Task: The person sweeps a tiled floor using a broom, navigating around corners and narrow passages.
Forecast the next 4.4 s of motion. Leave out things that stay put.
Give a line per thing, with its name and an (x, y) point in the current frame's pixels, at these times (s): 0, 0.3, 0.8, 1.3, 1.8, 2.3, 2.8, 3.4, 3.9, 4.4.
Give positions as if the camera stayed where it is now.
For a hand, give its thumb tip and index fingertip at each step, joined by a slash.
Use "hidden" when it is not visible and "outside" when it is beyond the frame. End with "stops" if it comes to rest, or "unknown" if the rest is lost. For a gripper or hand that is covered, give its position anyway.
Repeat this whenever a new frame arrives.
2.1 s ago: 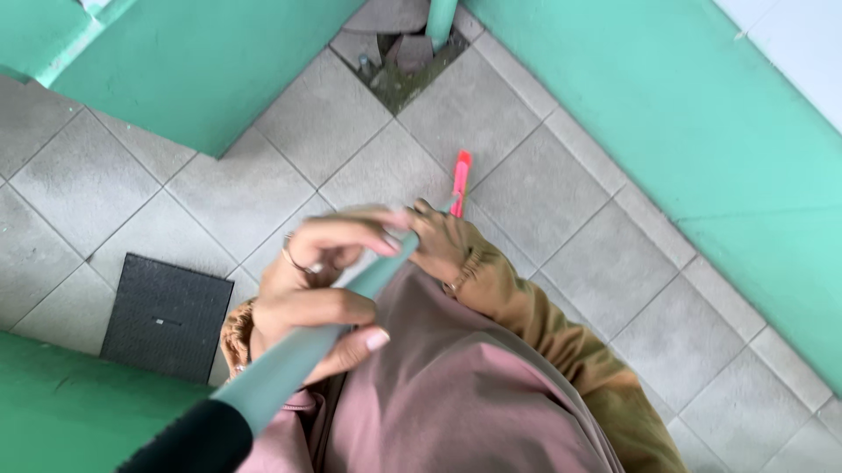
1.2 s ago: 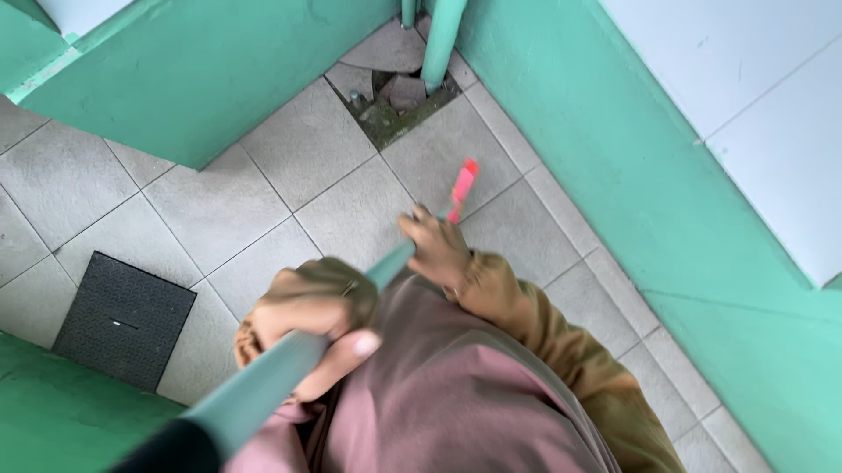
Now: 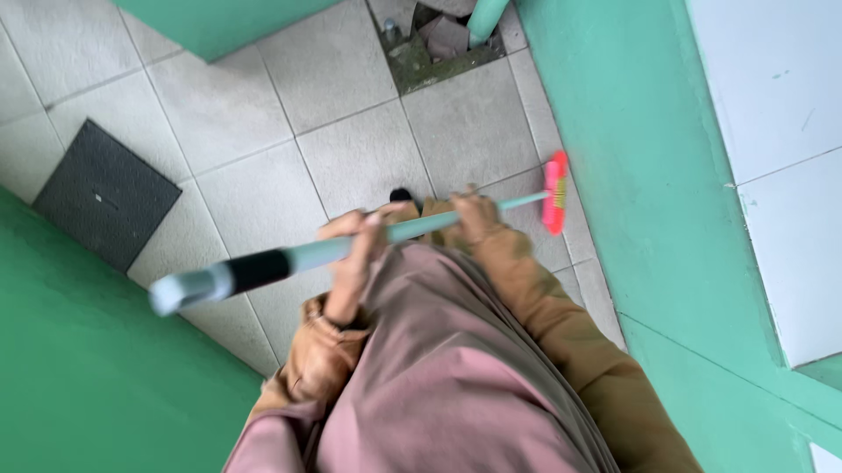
broom with pale blue handle and pink-red head: (421, 226) (382, 229) (396, 190) (395, 135) (389, 123) (322, 129) (323, 176) (270, 193) (215, 232) (144, 292)
left hand: (380, 217)/(371, 253) (319, 269)/(298, 303) (347, 188)/(340, 222) (345, 119)/(326, 151) (328, 103)/(311, 132) (157, 119)/(145, 140) (247, 261)/(239, 284) (216, 230)/(213, 245) (89, 293)/(99, 320) outside/(1, 446)
right hand: (455, 220)/(455, 204) (417, 207)/(411, 201) (435, 186)/(423, 176) (437, 136)/(420, 124) (429, 128)/(414, 116) (386, 144)/(374, 126) (356, 150)/(351, 141) (305, 189)/(295, 180) (281, 214)/(267, 211) (216, 243)/(211, 240)

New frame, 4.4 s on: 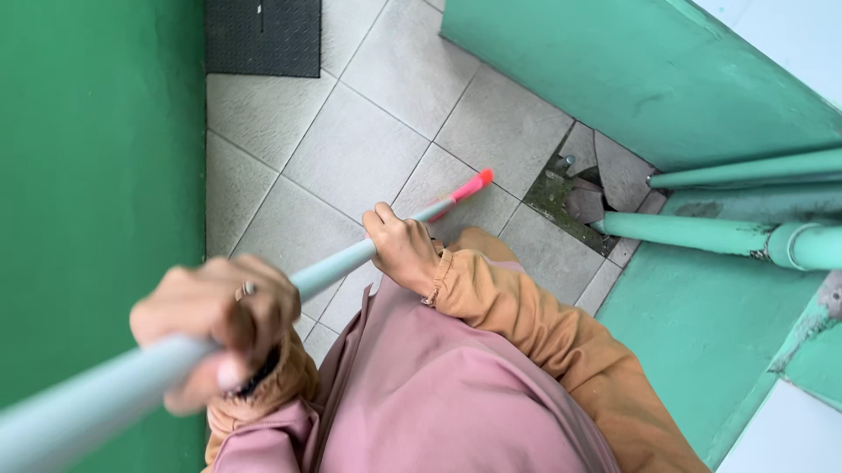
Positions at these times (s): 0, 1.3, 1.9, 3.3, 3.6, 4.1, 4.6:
broom with pale blue handle and pink-red head: (347, 260) (362, 81) (392, 51) (355, 313) (364, 247) (374, 318) (279, 355)
left hand: (250, 360)/(235, 352) (321, 50)/(308, 107) (393, 14)/(374, 55) (416, 356)/(418, 389) (354, 304)/(369, 327) (411, 461)/outside (270, 434)/(303, 445)
right hand: (376, 229)/(378, 228) (383, 91)/(378, 80) (403, 72)/(395, 60) (375, 302)/(360, 304) (362, 217)/(372, 218) (373, 288)/(376, 286) (270, 333)/(301, 328)

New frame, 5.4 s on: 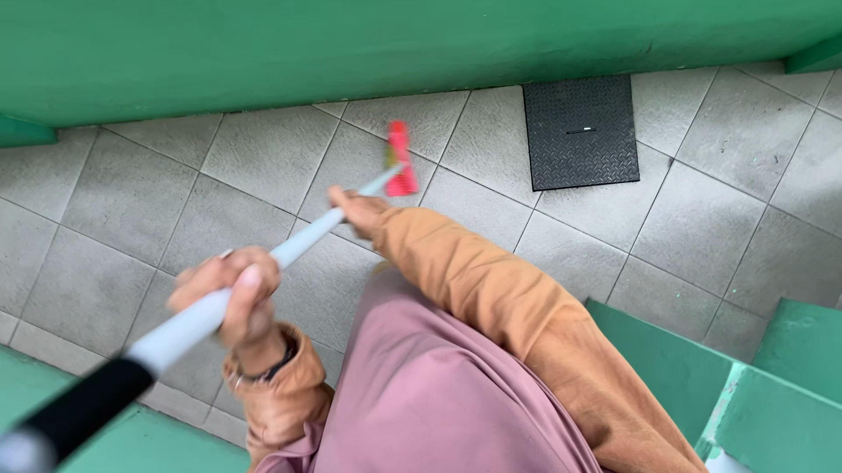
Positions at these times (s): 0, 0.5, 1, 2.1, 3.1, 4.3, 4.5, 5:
broom with pale blue handle and pink-red head: (318, 227) (382, 179) (452, 125) (500, 51) (658, 9) (716, 22) outside outside
left hand: (253, 268)/(243, 300) (289, 222)/(274, 244) (404, 82)/(388, 103) outside outside outside outside outside
right hand: (336, 201)/(338, 214) (388, 156)/(392, 178) (468, 117)/(464, 139) (514, 103)/(499, 84) (603, 71)/(598, 63) (668, 67)/(658, 66) (670, 60)/(667, 54) (718, 70)/(715, 57)

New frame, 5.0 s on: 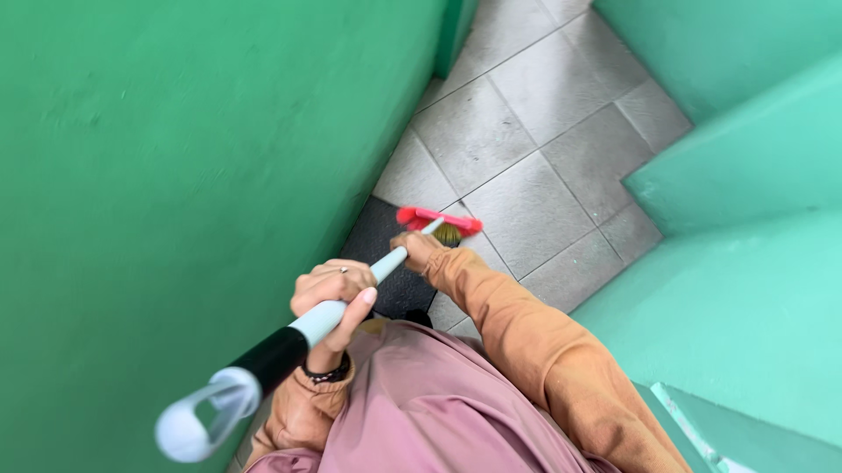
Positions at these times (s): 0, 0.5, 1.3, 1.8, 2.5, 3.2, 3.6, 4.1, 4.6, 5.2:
broom with pale blue handle and pink-red head: (389, 263) (308, 207) (309, 208) (299, 137) (424, 227) (370, 167) (380, 147) (329, 139) (383, 93) (417, 115)
left hand: (371, 286)/(347, 310) (357, 205)/(321, 211) (354, 179)/(319, 177) (287, 172)/(251, 175) (355, 141)/(341, 150) (267, 161)/(241, 168) (334, 142)/(313, 162) (250, 70)/(211, 85) (324, 68)/(307, 97) (378, 105)/(371, 126)
right hand: (404, 259)/(393, 258) (458, 247)/(440, 220) (452, 265)/(460, 210) (347, 216)/(349, 171) (432, 265)/(432, 251) (383, 189)/(383, 177) (399, 167)/(393, 151) (344, 180)/(342, 164) (395, 126)/(392, 111) (426, 145)/(421, 129)

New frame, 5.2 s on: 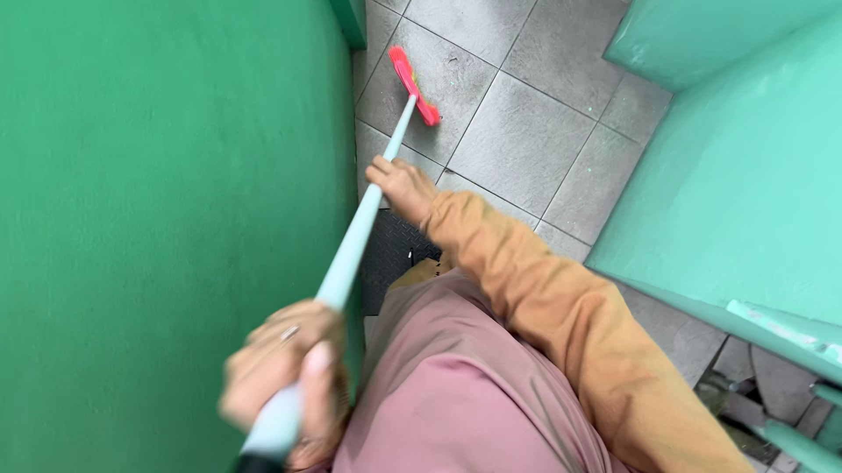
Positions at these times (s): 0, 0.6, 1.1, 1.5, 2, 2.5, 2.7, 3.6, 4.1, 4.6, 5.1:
broom with pale blue handle and pink-red head: (364, 214) (377, 230) (405, 290) (418, 249) (464, 285) (464, 167) (462, 172) (459, 201) (467, 170) (498, 193) (540, 126)
left hand: (320, 341)/(326, 357) (359, 365)/(349, 387) (295, 318)/(289, 330) (424, 345)/(387, 369) (418, 286)/(368, 290) (445, 167)/(398, 177) (402, 147)/(346, 132) (396, 186)/(353, 136) (473, 160)/(424, 143) (492, 90)/(446, 93) (576, 49)/(516, 51)
right hand: (389, 193)/(374, 184) (388, 196)/(379, 187) (423, 285)/(415, 272) (418, 225)/(409, 212) (478, 299)/(480, 277) (459, 191)/(463, 171) (461, 206)/(466, 190) (462, 234)/(476, 219) (471, 198)/(484, 182) (499, 239)/(506, 227) (525, 161)/(537, 150)

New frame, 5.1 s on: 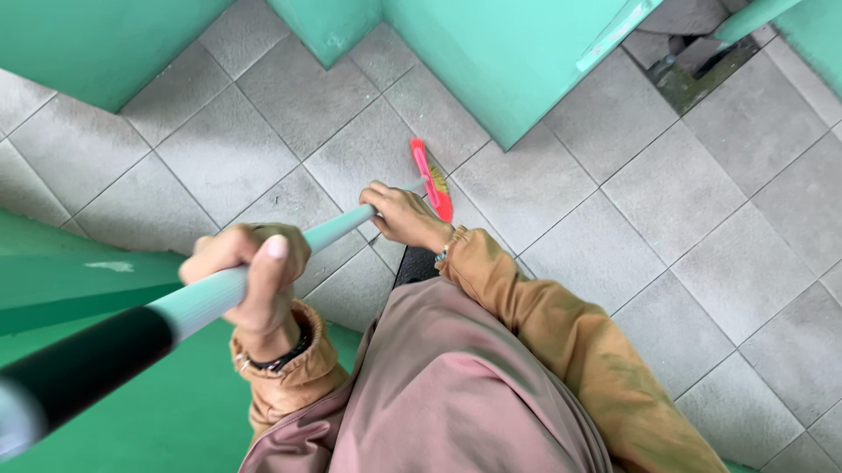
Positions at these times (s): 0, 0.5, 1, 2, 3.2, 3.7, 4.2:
broom with pale blue handle and pink-red head: (345, 223) (394, 213) (372, 190) (355, 180) (265, 176) (233, 197) (155, 162)
left hand: (277, 235)/(261, 279) (304, 176)/(289, 207) (329, 198)/(277, 230) (253, 203)/(206, 239) (207, 164)/(175, 196) (75, 205)/(66, 249) outside
right hand: (378, 217)/(372, 206) (435, 226)/(422, 211) (400, 198)/(392, 181) (391, 193)/(382, 181) (322, 181)/(302, 173) (317, 196)/(299, 189) (253, 166)/(234, 155)

